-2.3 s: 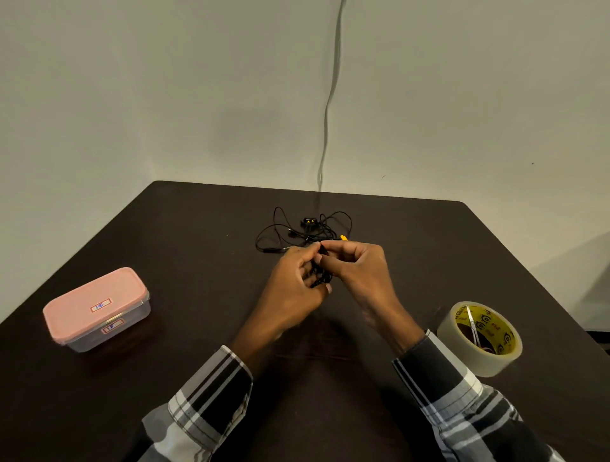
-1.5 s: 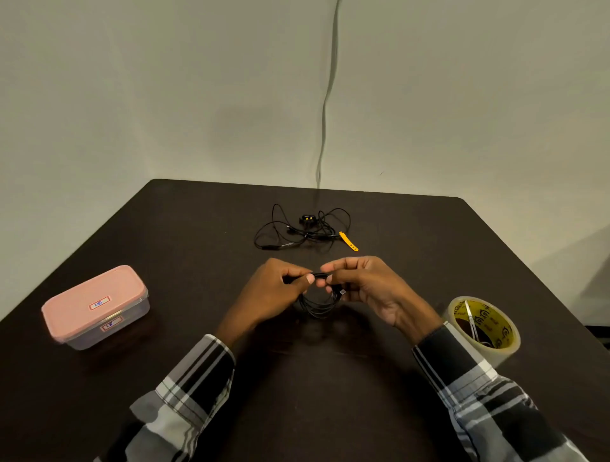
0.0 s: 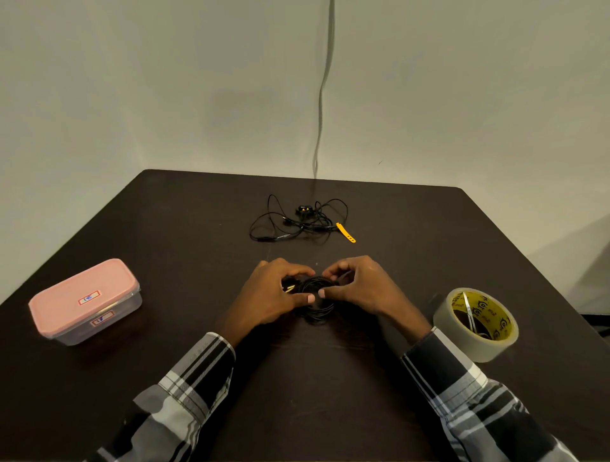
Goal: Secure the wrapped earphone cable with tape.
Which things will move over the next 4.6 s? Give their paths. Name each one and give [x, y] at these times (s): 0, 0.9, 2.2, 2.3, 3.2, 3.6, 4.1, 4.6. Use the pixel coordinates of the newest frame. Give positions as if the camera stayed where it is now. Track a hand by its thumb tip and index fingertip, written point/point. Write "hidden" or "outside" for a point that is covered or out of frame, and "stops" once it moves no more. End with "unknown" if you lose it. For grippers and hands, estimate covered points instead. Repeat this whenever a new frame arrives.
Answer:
coiled black cable: [316, 297] [320, 301] [316, 298] [316, 299] [317, 299] [318, 283] [320, 262] [324, 267]
left hand: [315, 297]/[315, 270] [312, 284]/[323, 273] [309, 262]/[312, 261] [312, 271]/[316, 270] [309, 287]/[310, 282] [315, 270]/[318, 265] [334, 263]/[332, 246] [314, 233]/[313, 216]
right hand: [320, 293]/[322, 278] [332, 277]/[331, 274] [339, 257]/[335, 260] [337, 266]/[333, 268] [320, 280]/[319, 277] [328, 263]/[322, 259] [328, 239]/[325, 231] [331, 252]/[322, 234]

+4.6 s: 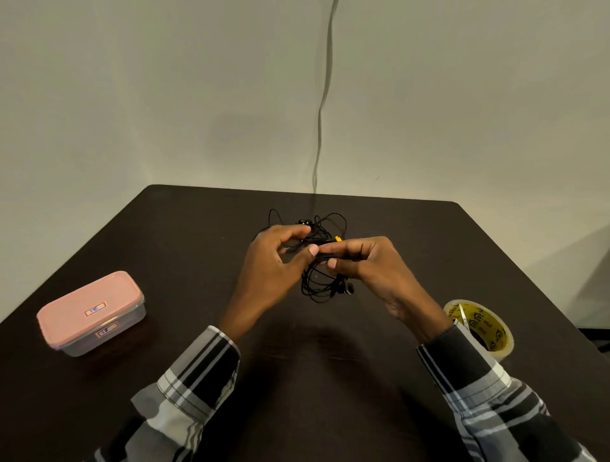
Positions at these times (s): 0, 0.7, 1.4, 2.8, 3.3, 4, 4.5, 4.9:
coiled black cable: [322, 278] [323, 305] [334, 317] stops
clear tape roll with yellow core: [480, 330] [480, 330] [480, 330] [480, 330] [480, 330] [480, 330] [464, 335] [435, 303]
small metal scissors: [465, 321] [465, 321] [465, 321] [473, 304] [454, 301] [478, 293] [453, 312] [447, 278]
left hand: [313, 246]/[312, 229] [315, 285]/[310, 287] [309, 293]/[311, 294] [364, 261]/[362, 268] [420, 260]/[418, 259] [449, 258]/[451, 261] [433, 310]/[434, 306] [407, 269]/[411, 264]
right hand: [329, 264]/[321, 247] [320, 290]/[327, 288] [317, 286]/[320, 292] [461, 304]/[474, 305] [425, 271]/[431, 271] [462, 307]/[466, 306] [448, 331]/[451, 327] [429, 296]/[436, 300]

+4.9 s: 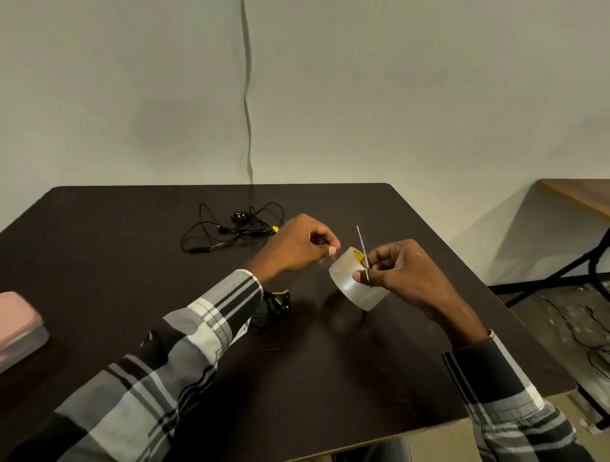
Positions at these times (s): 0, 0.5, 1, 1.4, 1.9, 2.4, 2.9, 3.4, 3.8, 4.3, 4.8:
clear tape roll with yellow core: [359, 279] [314, 255] [313, 257] [307, 256] [307, 256] [307, 256] [310, 258] [312, 259] [303, 255] [305, 262] [309, 260]
small metal scissors: [365, 254] [337, 235] [334, 228] [349, 223] [347, 228] [341, 223] [340, 221] [339, 223] [344, 222] [334, 225] [333, 224]
left hand: [334, 250]/[338, 245] [301, 220]/[303, 218] [307, 199]/[310, 198] [325, 203]/[322, 203] [324, 202]/[326, 202] [323, 204]/[328, 206] [324, 201]/[329, 206] [325, 205]/[327, 207] [319, 207]/[324, 210] [326, 210]/[330, 211] [317, 181]/[320, 167]
right hand: [354, 273]/[361, 276] [320, 248]/[326, 249] [317, 236]/[325, 250] [331, 242]/[351, 232] [343, 252]/[356, 236] [337, 244]/[352, 231] [341, 240]/[352, 230] [342, 246]/[353, 234] [347, 242]/[359, 234] [338, 243]/[348, 233] [340, 244]/[349, 236]

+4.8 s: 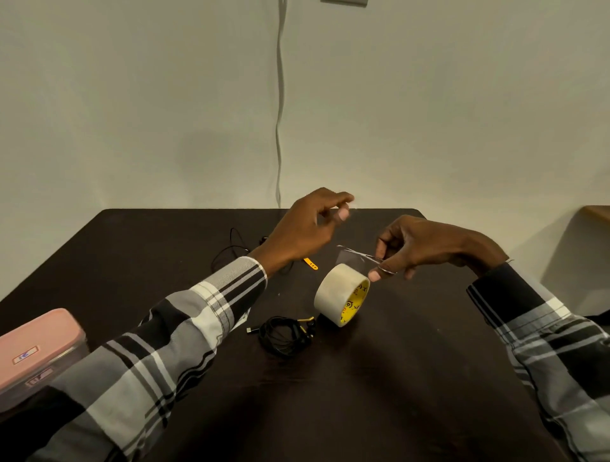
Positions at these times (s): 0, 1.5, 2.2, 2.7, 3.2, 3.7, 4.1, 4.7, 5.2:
coiled black cable: [284, 335] [284, 335] [284, 335] [284, 335] [284, 335] [284, 335] [282, 340] [274, 272] [277, 263]
clear tape roll with yellow core: [342, 295] [399, 304] [373, 317] stops
small metal scissors: [364, 256] [393, 287] [388, 292] [384, 294] [383, 295] [382, 296] [380, 297] hidden hidden
piece of clear tape: [344, 205] [346, 268] [340, 269] [335, 278] [331, 275] [306, 297] [293, 308] [292, 238] [288, 222]
left hand: [348, 213]/[352, 198] [373, 298]/[352, 270] [328, 268]/[339, 262] [321, 272]/[333, 268] [317, 268]/[331, 264] [286, 312]/[281, 307] [279, 321]/[279, 316] [276, 248]/[278, 244] [279, 233]/[281, 226]
right hand: [371, 276]/[380, 268] [397, 305]/[404, 301] [388, 301]/[395, 298] [380, 277]/[387, 277] [334, 272]/[342, 260] [306, 297]/[317, 281] [291, 311]/[302, 293] [292, 244]/[304, 223] [285, 235]/[300, 208]

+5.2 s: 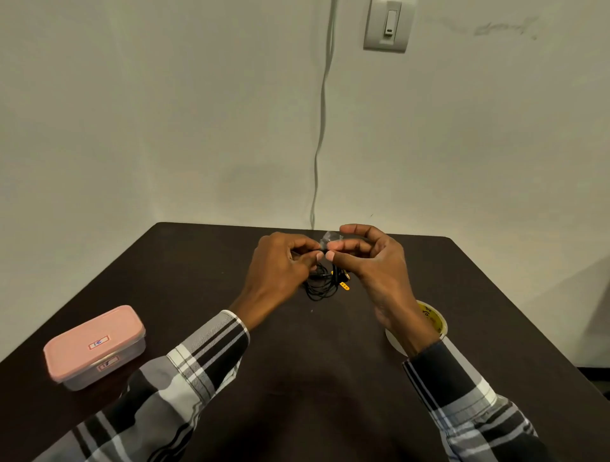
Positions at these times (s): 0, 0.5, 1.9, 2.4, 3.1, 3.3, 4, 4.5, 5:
coiled black cable: [323, 277] [333, 285] [333, 290] [332, 290] [334, 288] [335, 290] [333, 297] [334, 301] [327, 313]
piece of clear tape: [330, 242] [340, 247] [335, 256] [333, 252] [332, 264] [330, 264] [328, 273] [327, 273] [323, 290]
left hand: [321, 251]/[322, 246] [340, 257]/[336, 252] [332, 263]/[329, 261] [324, 263]/[319, 254] [330, 268]/[330, 265] [329, 267]/[330, 276] [323, 274]/[330, 285] [336, 272]/[341, 270] [314, 293]/[318, 291]
right hand: [327, 253]/[341, 230] [333, 256]/[344, 225] [332, 269]/[338, 237] [334, 266]/[329, 254] [337, 268]/[334, 264] [338, 268]/[330, 265] [333, 275]/[326, 264] [338, 268]/[329, 273] [332, 292]/[332, 290]

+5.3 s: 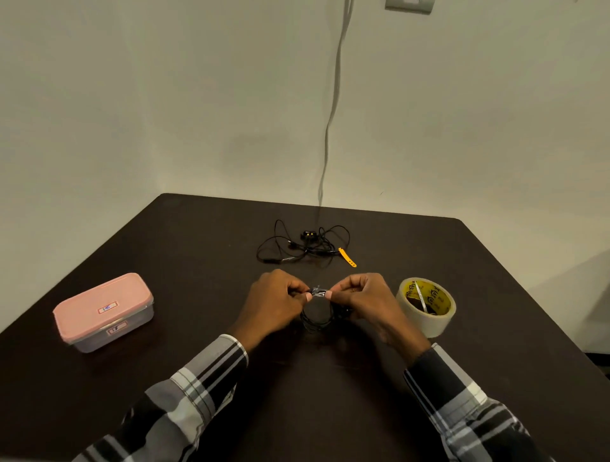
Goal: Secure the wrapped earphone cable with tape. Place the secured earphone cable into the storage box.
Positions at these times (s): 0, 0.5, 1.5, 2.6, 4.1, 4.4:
coiled black cable: [321, 311] [321, 322] [321, 322] [321, 322] [323, 323] [317, 322]
piece of clear tape: [318, 292] [320, 306] hidden hidden hidden hidden
clear plastic storage box: [112, 328] [112, 328] [128, 321] [185, 317] [211, 318] [211, 318]
pink box lid: [103, 306] [103, 306] [122, 291] [172, 288] [209, 289] [209, 289]
left hand: [311, 292]/[313, 290] [309, 292]/[300, 309] [145, 277]/[131, 253] [179, 340]/[145, 278] [315, 303]/[307, 298] [309, 309]/[307, 304]
right hand: [326, 294]/[331, 296] [329, 293]/[330, 295] [141, 284]/[145, 255] [194, 287]/[192, 282] [321, 310]/[329, 307] [329, 305]/[330, 305]

